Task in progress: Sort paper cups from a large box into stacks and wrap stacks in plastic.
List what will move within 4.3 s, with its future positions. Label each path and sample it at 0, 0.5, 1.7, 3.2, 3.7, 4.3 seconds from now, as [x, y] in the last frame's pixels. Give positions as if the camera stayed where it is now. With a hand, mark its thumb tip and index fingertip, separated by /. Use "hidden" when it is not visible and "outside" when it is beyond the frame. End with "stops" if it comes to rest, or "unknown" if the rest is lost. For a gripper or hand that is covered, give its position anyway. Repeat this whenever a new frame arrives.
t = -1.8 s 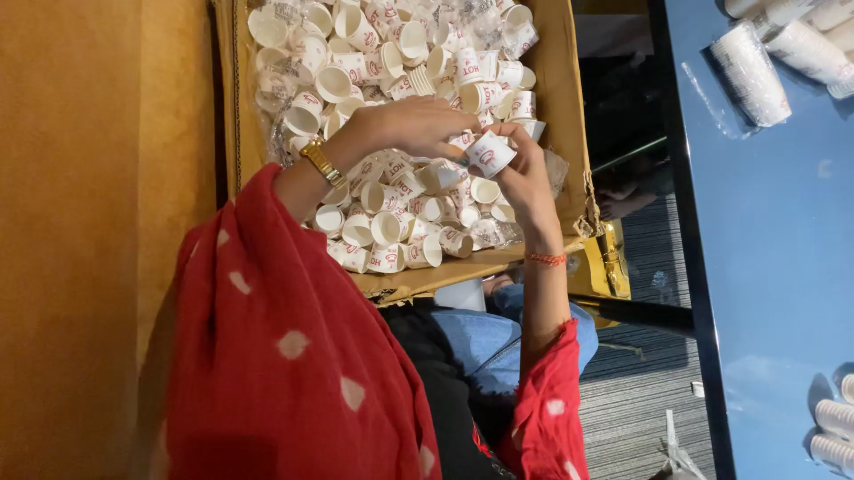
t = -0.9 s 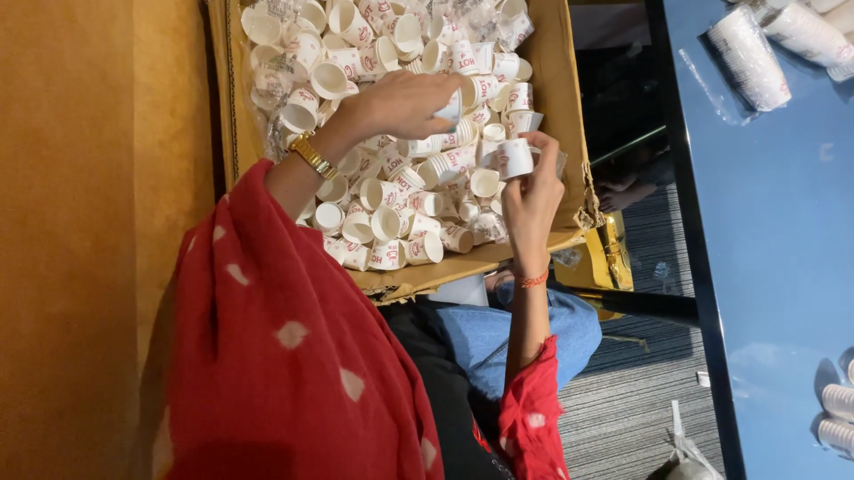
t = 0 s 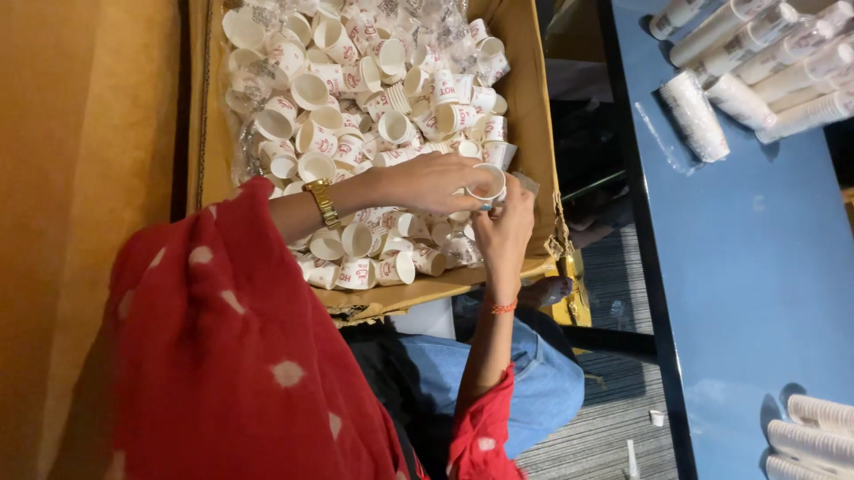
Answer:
stack of nested paper cups: [491, 200] [501, 183] [492, 181] [474, 213] [495, 190] [479, 174]
white paper cup with red print: [486, 184] [501, 157] [491, 176] hidden hidden hidden
left hand: [477, 209]/[480, 195] [494, 183]/[496, 169] [497, 198]/[483, 180] [441, 196]/[450, 175] [435, 192]/[444, 166] [460, 183]/[487, 135]
right hand: [477, 202]/[494, 173] [484, 193]/[508, 166] [482, 198]/[496, 162] [470, 230]/[481, 215] [481, 194]/[497, 194] [461, 184]/[472, 189]

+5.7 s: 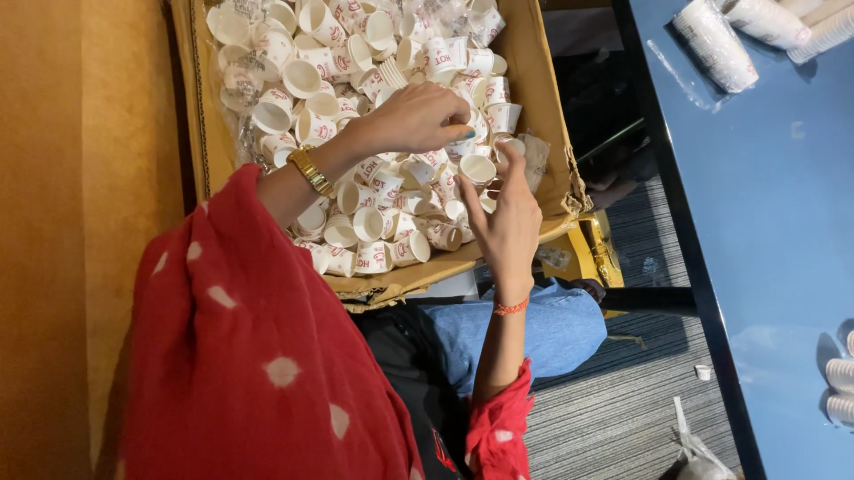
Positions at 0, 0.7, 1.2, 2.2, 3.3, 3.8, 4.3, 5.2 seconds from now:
stack of nested paper cups: [476, 171] [474, 190] [472, 195] [505, 156] [502, 174] [495, 165] [510, 170] [503, 165]
white paper cup with red print: [460, 140] [475, 143] [461, 162] [488, 162] hidden hidden hidden hidden
left hand: [462, 134]/[445, 131] [463, 125]/[464, 119] [474, 143]/[464, 131] [478, 182]/[533, 118] [442, 174]/[459, 150] [476, 188]/[509, 149] [443, 212]/[447, 201] [467, 179]/[487, 132]
right hand: [460, 174]/[499, 148] [454, 198]/[510, 129] [449, 199]/[500, 128] [498, 171]/[515, 138] [482, 177]/[500, 172] [493, 171]/[489, 178] [494, 175]/[512, 168] [499, 172]/[513, 164]

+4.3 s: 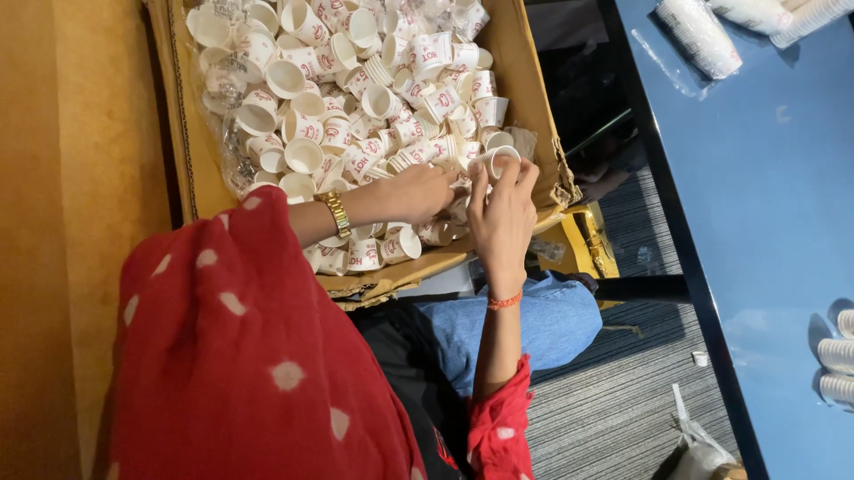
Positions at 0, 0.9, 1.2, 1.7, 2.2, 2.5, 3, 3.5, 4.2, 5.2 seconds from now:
stack of nested paper cups: [498, 164] [491, 159] [495, 164] [504, 163] [497, 167] [495, 168] [505, 162] [490, 168] [517, 168] [513, 169]
left hand: [435, 210]/[438, 199] [457, 176]/[475, 128] [470, 178]/[506, 134] [434, 186]/[463, 164] [414, 198]/[461, 156] [419, 196]/[453, 157] [472, 156]/[478, 164] [474, 155]/[484, 159] [450, 216]/[458, 201] [444, 209]/[451, 205]
right hand: [483, 170]/[500, 162] [487, 167]/[501, 158] [469, 169]/[501, 160] [482, 168]/[505, 161] [476, 171]/[499, 165] [474, 172]/[496, 165] [486, 162]/[510, 159] [463, 172]/[499, 164] [492, 185]/[522, 161] [490, 187]/[516, 163]

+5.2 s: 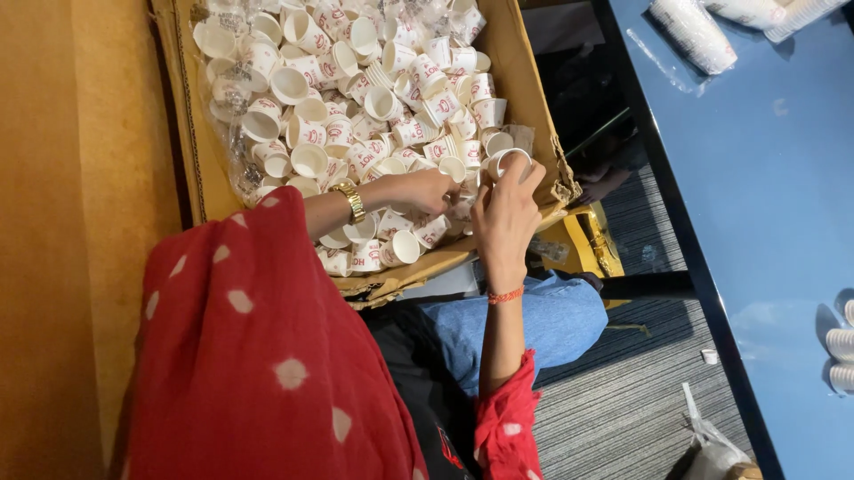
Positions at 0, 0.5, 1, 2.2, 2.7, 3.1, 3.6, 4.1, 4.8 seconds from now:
white paper cup with red print: hidden hidden [443, 109] [450, 113] [457, 126] [459, 110] [464, 128] [451, 118] [449, 118]
left hand: [443, 209]/[449, 205] [442, 215]/[446, 199] [415, 227]/[453, 201] [464, 123]/[450, 91] [432, 144]/[463, 105] [451, 128]/[458, 84] [458, 116]/[468, 103] [454, 134]/[452, 130] [452, 124]/[447, 91]

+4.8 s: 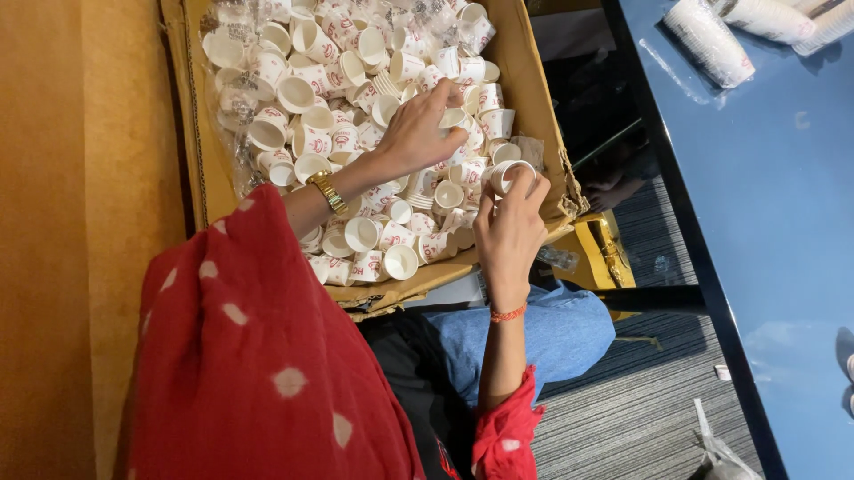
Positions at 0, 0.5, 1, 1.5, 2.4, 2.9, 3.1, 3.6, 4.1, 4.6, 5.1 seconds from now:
stack of nested paper cups: [511, 179] [510, 175] [505, 179] [495, 186] [493, 188] [494, 189] [494, 188] [509, 176] [505, 178] [521, 180] [520, 183]
white paper cup with red print: [455, 124] [486, 166] hidden hidden hidden hidden hidden hidden hidden hidden hidden
white paper cup with red print: hidden hidden hidden hidden [435, 84] [444, 87] [452, 92] [469, 159] [475, 174] hidden hidden
white paper cup with red print: hidden hidden hidden hidden hidden hidden hidden hidden hidden [461, 157] [467, 134]
left hand: [459, 129]/[454, 96] [463, 188]/[493, 140] [488, 190]/[524, 164] [364, 130]/[393, 94] [438, 102]/[428, 61] [445, 107]/[443, 66] [447, 111]/[442, 73] [445, 170]/[480, 133] [475, 192]/[512, 149] [425, 177]/[445, 164] [444, 158]/[450, 150]
right hand: [487, 193]/[515, 174] [487, 178]/[517, 176] [482, 182]/[513, 166] [471, 190]/[498, 187] [468, 192]/[497, 188] [468, 191]/[497, 189] [468, 190]/[498, 188] [484, 172]/[511, 172] [481, 176]/[507, 170] [496, 199]/[533, 171] [494, 207]/[523, 177]

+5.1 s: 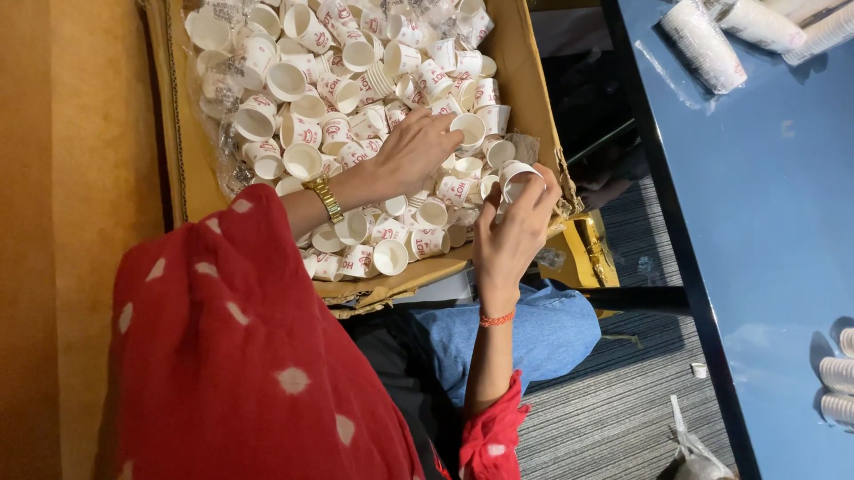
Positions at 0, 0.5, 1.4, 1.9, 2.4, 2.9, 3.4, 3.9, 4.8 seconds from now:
stack of nested paper cups: [519, 181] [517, 183] [502, 179] [512, 152] [508, 154] [507, 154] [509, 152] [514, 149] [526, 145]
white paper cup with red print: [466, 131] [460, 148] hidden hidden hidden hidden hidden hidden hidden
white paper cup with red print: hidden hidden hidden [444, 158] [442, 152] [455, 175] [465, 164] [477, 164] [486, 160]
left hand: [442, 154]/[448, 146] [460, 170]/[452, 150] [469, 186]/[516, 143] [413, 162]/[425, 152] [426, 151]/[441, 131] [467, 162]/[458, 138] [456, 137]/[463, 118] [461, 157]/[466, 139] [466, 145]/[474, 122]
right hand: [492, 205]/[523, 176] [491, 201]/[523, 175] [474, 182]/[512, 169] [490, 169]/[515, 151] [486, 173]/[511, 153] [481, 168]/[511, 154] [482, 174]/[510, 149] [470, 178]/[514, 141] [473, 173]/[529, 136]

